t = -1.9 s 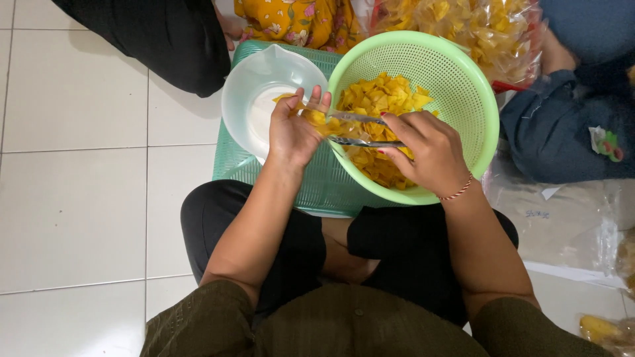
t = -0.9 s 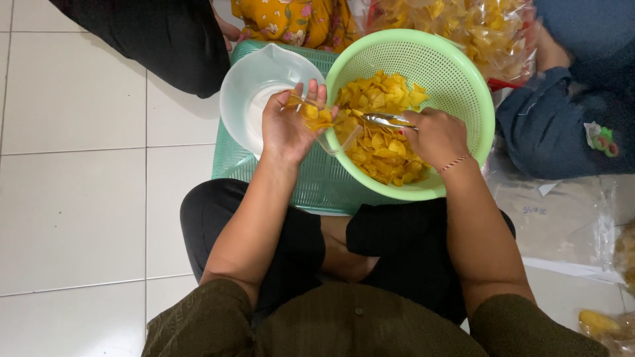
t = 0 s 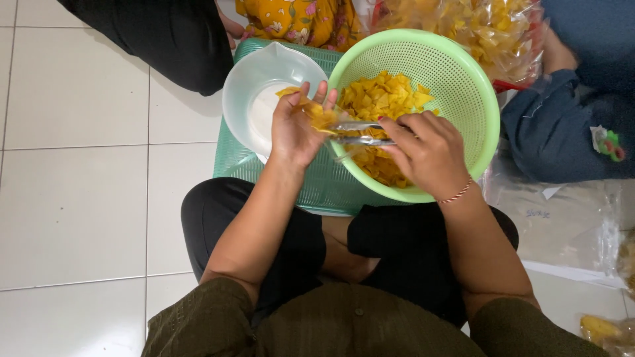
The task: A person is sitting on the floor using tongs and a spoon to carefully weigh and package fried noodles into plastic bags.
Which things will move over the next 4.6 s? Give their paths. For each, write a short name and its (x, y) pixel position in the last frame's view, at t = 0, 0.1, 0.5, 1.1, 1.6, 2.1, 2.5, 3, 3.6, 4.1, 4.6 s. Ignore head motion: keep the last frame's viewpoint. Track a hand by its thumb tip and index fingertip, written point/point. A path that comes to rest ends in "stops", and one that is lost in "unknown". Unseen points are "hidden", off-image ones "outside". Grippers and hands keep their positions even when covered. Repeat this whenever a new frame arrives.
metal tongs: (365, 133) (365, 133) (357, 133) (430, 107) (447, 139) (439, 124) (406, 147) (382, 134) (374, 135) (384, 136) (369, 143)
left hand: (298, 94)/(303, 86) (300, 95)/(304, 86) (311, 99)/(314, 88) (289, 93)/(295, 84) (291, 95)/(295, 85) (291, 94)/(295, 86) (294, 94)/(298, 82) (302, 97)/(308, 82) (310, 100)/(315, 87) (286, 93)/(293, 82) (311, 102)/(307, 79)
right hand: (382, 144)/(382, 123) (382, 146)/(379, 120) (375, 143)/(375, 122) (438, 132)/(462, 100) (458, 153)/(466, 141) (452, 141)/(450, 120) (422, 164)/(415, 140) (394, 151)/(391, 126) (382, 157)/(386, 124) (400, 151)/(398, 132) (383, 155)/(382, 137)

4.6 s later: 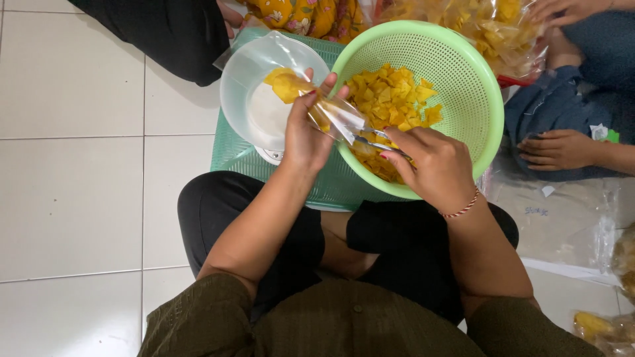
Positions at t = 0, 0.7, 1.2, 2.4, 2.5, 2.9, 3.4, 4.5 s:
metal tongs: (372, 139) (442, 105) (426, 123) (435, 104) (439, 108) (382, 126) (434, 112) (398, 120)
left hand: (313, 95)/(309, 71) (297, 87)/(301, 86) (293, 84)/(303, 76) (289, 82)/(293, 77) (289, 82)/(292, 76) (294, 87)/(305, 89) (288, 85)/(297, 87) (290, 86)/(298, 88)
right hand: (386, 152)/(386, 134) (450, 127)/(468, 99) (438, 139)/(448, 122) (445, 122)/(447, 97) (444, 124)/(450, 98) (400, 137)/(401, 112) (447, 131)/(456, 112) (413, 133)/(414, 109)

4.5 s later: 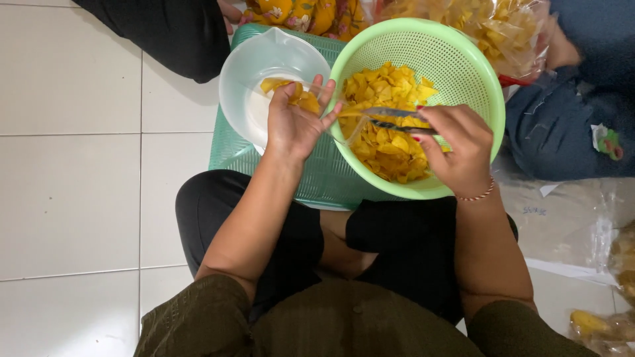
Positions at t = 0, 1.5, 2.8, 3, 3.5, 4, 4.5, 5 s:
metal tongs: (399, 120) (445, 84) (409, 115) (397, 109) (393, 93) (391, 123) (359, 143) (346, 143)
small clear plastic bag of yellow chips: (308, 102) (303, 143) (303, 143) (287, 126) (286, 102) (286, 95) (290, 99) (281, 98)
left hand: (292, 86)/(299, 88) (289, 169)/(308, 155) (305, 154)/(314, 126) (314, 156)/(319, 132) (309, 155)/(315, 127) (306, 136)/(305, 127) (312, 135)/(306, 127) (311, 132)/(306, 126)
right hand: (414, 132)/(415, 109) (443, 110)/(464, 81) (419, 135)/(423, 124) (409, 125)/(419, 124) (405, 107)/(412, 105) (418, 143)/(404, 130) (383, 156)/(380, 138) (365, 165)/(368, 129)

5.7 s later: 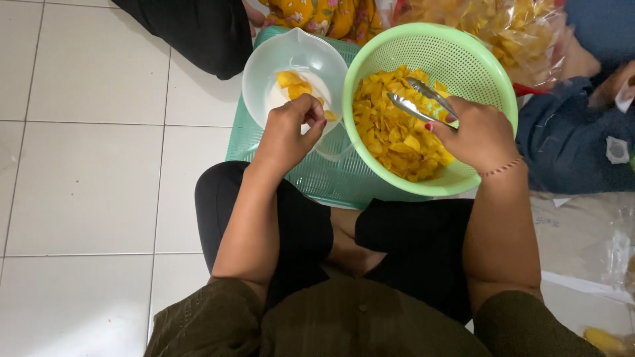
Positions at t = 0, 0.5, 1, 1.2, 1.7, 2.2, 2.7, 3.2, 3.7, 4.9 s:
metal tongs: (422, 103) (406, 106) (396, 121) (400, 123) (423, 109) (412, 120) (403, 139) (358, 147) (406, 134) (420, 123)
left hand: (322, 125)/(320, 119) (322, 125)/(321, 119) (321, 126)/(323, 118) (322, 127)/(323, 119) (321, 126)/(322, 118) (321, 127)/(323, 117) (322, 126)/(319, 121) (323, 126)/(322, 120) (325, 138)/(327, 128) (325, 144)/(327, 130)
right hand: (437, 127)/(447, 106) (416, 125)/(431, 108) (409, 137)/(419, 130) (414, 136)/(416, 124) (438, 124)/(437, 113) (429, 131)/(427, 124) (424, 155)/(415, 128) (381, 163)/(383, 134) (413, 147)/(434, 140) (438, 137)/(437, 125)

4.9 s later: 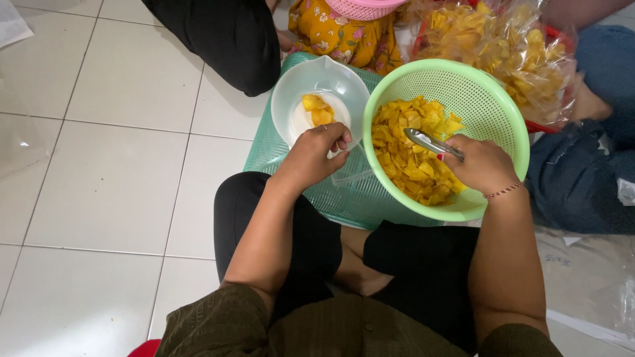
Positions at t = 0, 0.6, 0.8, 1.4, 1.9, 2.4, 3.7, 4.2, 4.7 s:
right hand: (450, 159)/(449, 148) (442, 158)/(448, 153) (440, 158)/(449, 155) (434, 160)/(450, 159) (431, 161)/(450, 153) (427, 161)/(449, 152) (424, 162)/(449, 153) (425, 164)/(449, 156) (438, 160)/(447, 158)

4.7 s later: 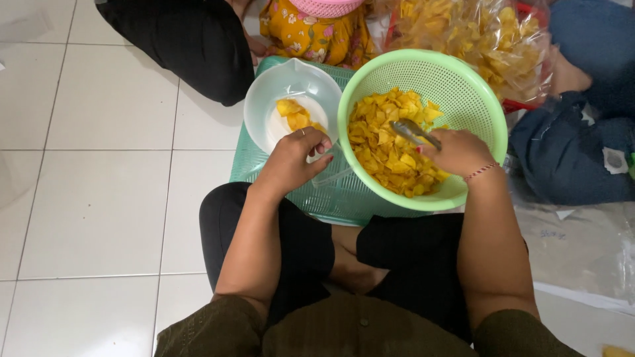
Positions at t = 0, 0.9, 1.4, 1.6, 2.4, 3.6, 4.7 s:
metal tongs: (416, 135) (423, 126) (389, 141) (376, 146) (394, 128) (419, 138) (418, 140)
small clear plastic bag of yellow chips: (302, 123) (305, 110) (307, 113) (307, 113) (307, 115) (310, 121) (312, 132)
left hand: (327, 159)/(327, 148) (311, 126)/(314, 126) (319, 130)/(318, 130) (320, 129)/(319, 129) (320, 133)/(321, 132) (332, 151)/(332, 139) (295, 125)/(295, 125)
right hand: (420, 149)/(430, 146) (432, 148)/(427, 137) (408, 151)/(392, 127) (395, 156)/(381, 133) (409, 149)/(405, 120) (432, 147)/(434, 145) (430, 144)/(432, 146)

